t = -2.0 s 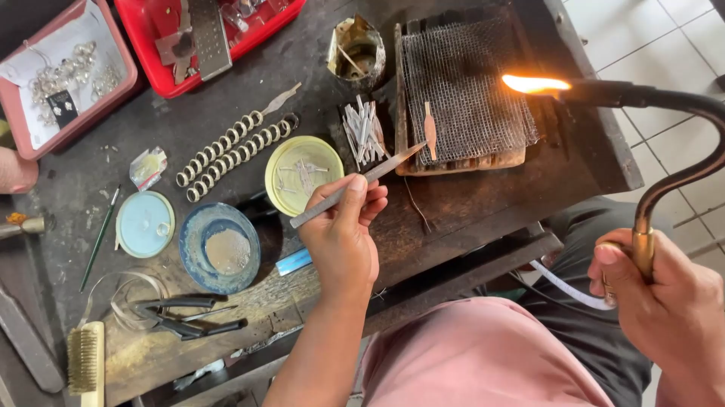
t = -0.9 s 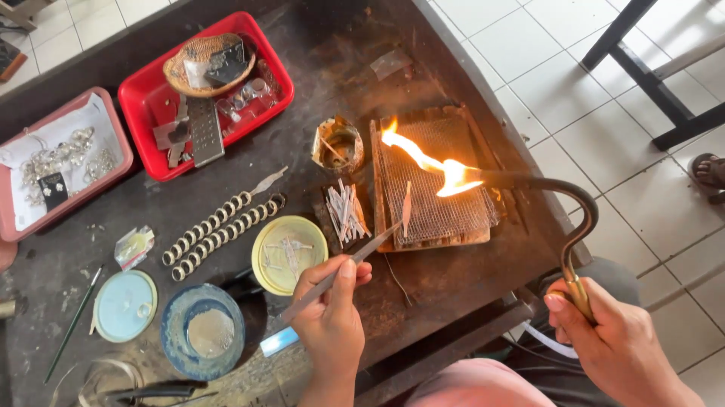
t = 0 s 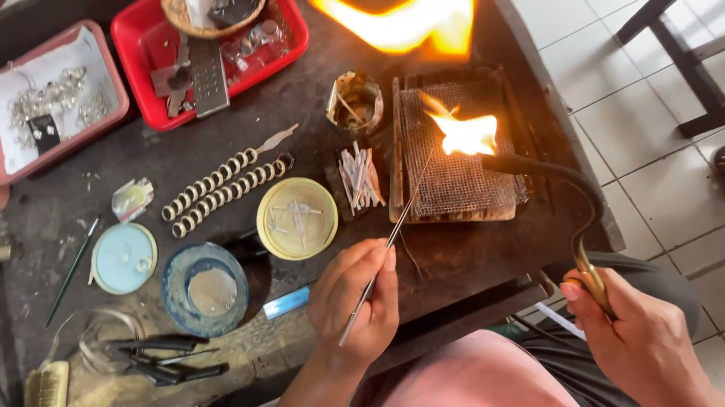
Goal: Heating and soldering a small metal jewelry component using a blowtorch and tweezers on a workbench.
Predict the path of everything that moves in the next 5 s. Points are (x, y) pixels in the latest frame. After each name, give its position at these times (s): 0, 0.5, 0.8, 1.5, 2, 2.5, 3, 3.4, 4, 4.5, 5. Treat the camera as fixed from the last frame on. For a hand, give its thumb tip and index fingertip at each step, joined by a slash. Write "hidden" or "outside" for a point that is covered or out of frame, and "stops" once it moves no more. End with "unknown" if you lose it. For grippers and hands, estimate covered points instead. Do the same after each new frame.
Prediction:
curved black blowtorch with brass handle: (582, 183) (583, 190) (602, 184) (610, 185) (620, 181) (628, 178) (614, 182) (587, 184) (535, 149) stops
steel tweezers: (383, 256) (439, 272) (367, 251) (397, 228) (365, 209) (357, 203) (369, 224) (352, 244) (244, 312) (254, 293) (251, 284)
leaf-shaped silver jewelry piece: (427, 164) (436, 182) (435, 183) (441, 185) (438, 182) (432, 173) stops
left hand: (391, 258)/(382, 251) (444, 264)/(447, 258) (376, 248)/(368, 241) (411, 223)/(403, 217) (372, 205)/(371, 203) (358, 201)/(357, 200) (368, 221)/(370, 223) (352, 249)/(346, 241) (264, 294)/(252, 287) (267, 286)/(258, 281) (260, 278)/(257, 275)
right hand: (576, 292)/(575, 291) (576, 300)/(579, 294) (578, 296)/(580, 297) (580, 296)/(581, 298) (582, 293)/(584, 298) (585, 293)/(586, 298) (579, 296)/(579, 298) (570, 294)/(570, 294) (574, 281)/(579, 281) stops

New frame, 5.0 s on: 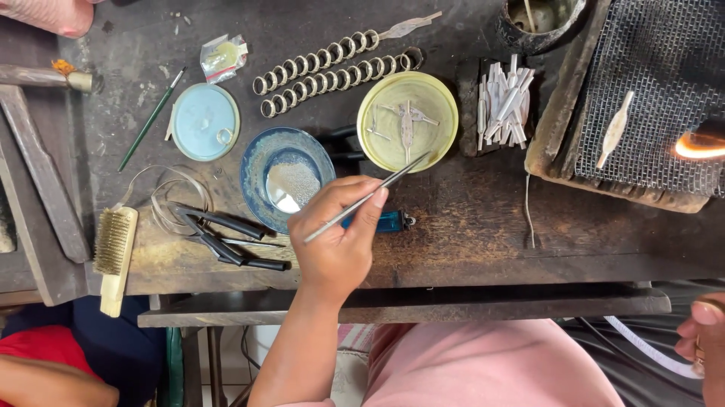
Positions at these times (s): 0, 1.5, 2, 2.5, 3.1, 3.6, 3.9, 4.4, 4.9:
curved black blowtorch with brass handle: (717, 133) outside outside outside outside outside outside outside outside
steel tweezers: (368, 197) (494, 256) (600, 300) (552, 214) (510, 166) (532, 189) (692, 275) (673, 278) (586, 194)
small thin silver strip: (426, 157) (588, 154) (702, 173) (695, 168) (634, 158) (689, 151) outside outside (661, 145)
left hand: (380, 192)/(377, 188) (492, 258)/(510, 251) (596, 312)/(607, 302) (557, 216)/(559, 208) (509, 168)/(503, 162) (545, 190)/(539, 180) (704, 278)/(709, 251) (694, 268)/(694, 257) (599, 196)/(595, 185)
right hand: (707, 303)/(689, 313) (717, 321)/(704, 322) outside/(723, 337) outside/(717, 329) outside/(716, 332) outside/(718, 336) outside/(720, 332) stops

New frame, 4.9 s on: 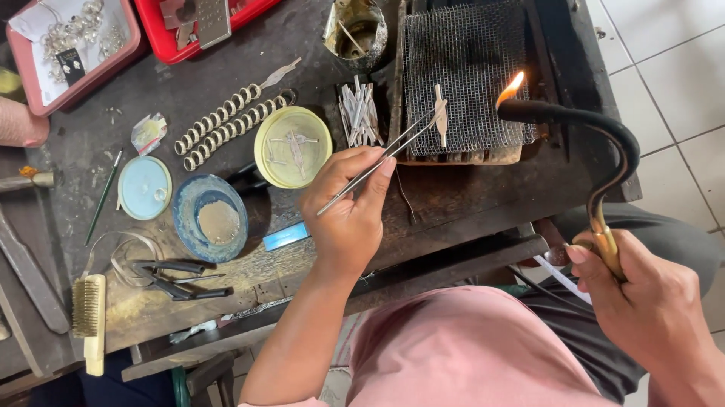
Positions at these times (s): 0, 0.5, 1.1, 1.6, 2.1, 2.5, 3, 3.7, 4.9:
curved black blowtorch with brass handle: (615, 129) (626, 129) (635, 131) (622, 129) (605, 120) (603, 130) (603, 129) (606, 129) (618, 135)
steel tweezers: (377, 164) (392, 169) (419, 157) (356, 171) (372, 186) (370, 181) (371, 178) (378, 174) (376, 188)
left hand: (388, 163)/(380, 155) (404, 153)/(396, 158) (426, 136)/(422, 152) (363, 172)/(355, 163) (383, 187)/(372, 177) (381, 184)/(370, 174) (382, 180)/(368, 169) (391, 176)/(378, 163) (387, 192)/(375, 180)
right hand: (584, 252)/(584, 250) (585, 251)/(586, 251) (595, 251)/(592, 253) (592, 245)/(594, 243) (598, 236)/(606, 235) (593, 242)/(601, 237) (591, 238)/(597, 238) (592, 237)/(601, 241) (595, 243)/(602, 243)

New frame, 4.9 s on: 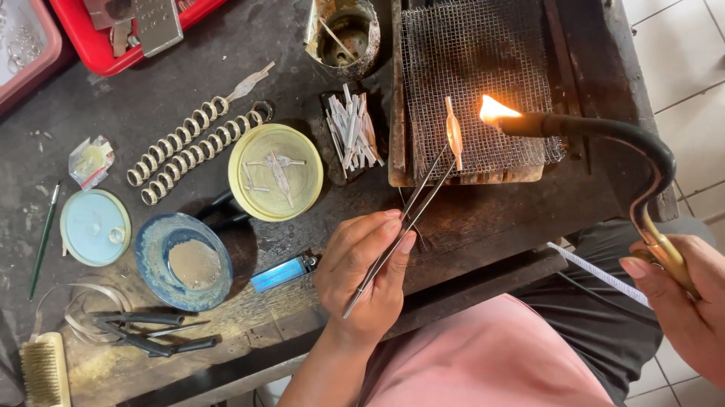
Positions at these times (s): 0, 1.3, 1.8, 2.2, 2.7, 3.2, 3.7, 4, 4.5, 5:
curved black blowtorch with brass handle: (650, 145) (643, 143) (648, 137) (644, 137) (619, 154) (628, 151) (631, 152) (630, 153) (657, 133) (652, 126)
steel tweezers: (398, 235) (401, 224) (400, 216) (401, 217) (396, 235) (401, 237) (403, 236) (404, 234) (398, 237) (396, 250)
left hand: (410, 237)/(397, 228) (413, 228)/(399, 216) (412, 218)/(400, 207) (413, 219)/(400, 208) (408, 236)/(395, 227) (414, 239)/(401, 230) (416, 239)/(403, 229) (417, 239)/(405, 229) (411, 238)/(398, 228) (409, 246)/(395, 241)

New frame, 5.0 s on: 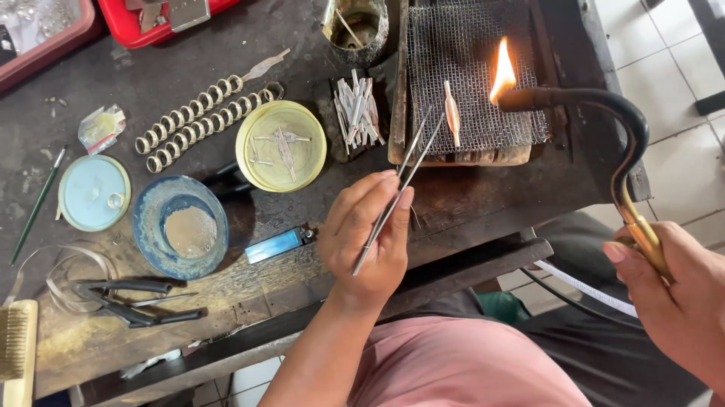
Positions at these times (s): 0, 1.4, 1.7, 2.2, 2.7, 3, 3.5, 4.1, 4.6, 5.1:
curved black blowtorch with brass handle: (626, 113) (648, 150) (641, 157) (645, 158) (649, 156) (652, 157) (651, 156) (679, 116) (694, 116) (694, 119)
steel tweezers: (395, 194) (405, 193) (406, 194) (409, 194) (412, 195) (413, 196) (416, 196) (413, 192) (430, 211) (434, 212)
left hand: (407, 194)/(395, 183) (418, 198)/(405, 187) (419, 198)/(407, 186) (421, 197)/(410, 187) (425, 198)/(415, 189) (425, 198)/(415, 188) (427, 199)/(417, 189) (415, 200)/(423, 187) (437, 218)/(429, 203) (443, 215)/(438, 202)
right hand: (615, 250)/(620, 253) (643, 260)/(649, 245) (636, 259)/(639, 247) (635, 260)/(638, 250) (635, 261)/(638, 251) (636, 261)/(641, 250) (635, 262)/(638, 252) (643, 255)/(640, 249) (652, 264)/(647, 262) (659, 270)/(655, 263)

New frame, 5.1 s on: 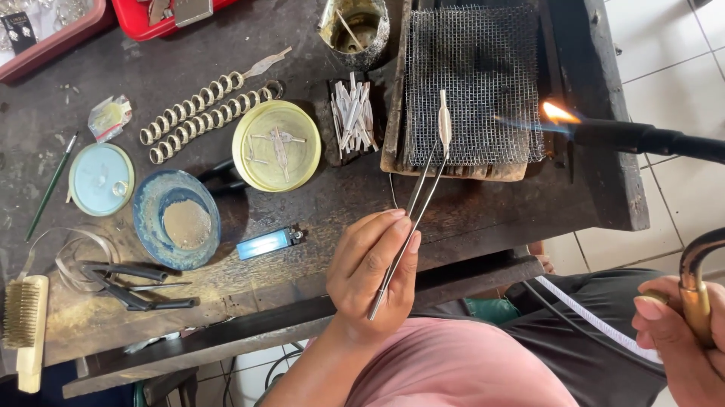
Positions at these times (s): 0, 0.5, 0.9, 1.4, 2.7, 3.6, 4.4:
curved black blowtorch with brass handle: (702, 148) (686, 147) (671, 145) (670, 146) (670, 149) (663, 181) (702, 179)
steel tweezers: (406, 234) (400, 231) (403, 228) (403, 227) (402, 227) (335, 225) (331, 223)
left hand: (415, 237)/(408, 226) (409, 235)/(398, 223) (412, 234)/(402, 224) (412, 230)/(403, 220) (411, 232)/(401, 220) (342, 232)/(331, 217) (340, 231)/(327, 215)
right hand: (648, 304)/(646, 296) (644, 300)/(642, 293) (645, 298)/(643, 288) (644, 298)/(639, 287) (644, 299)/(639, 289) (638, 298)/(652, 288) (667, 345)/(656, 309)

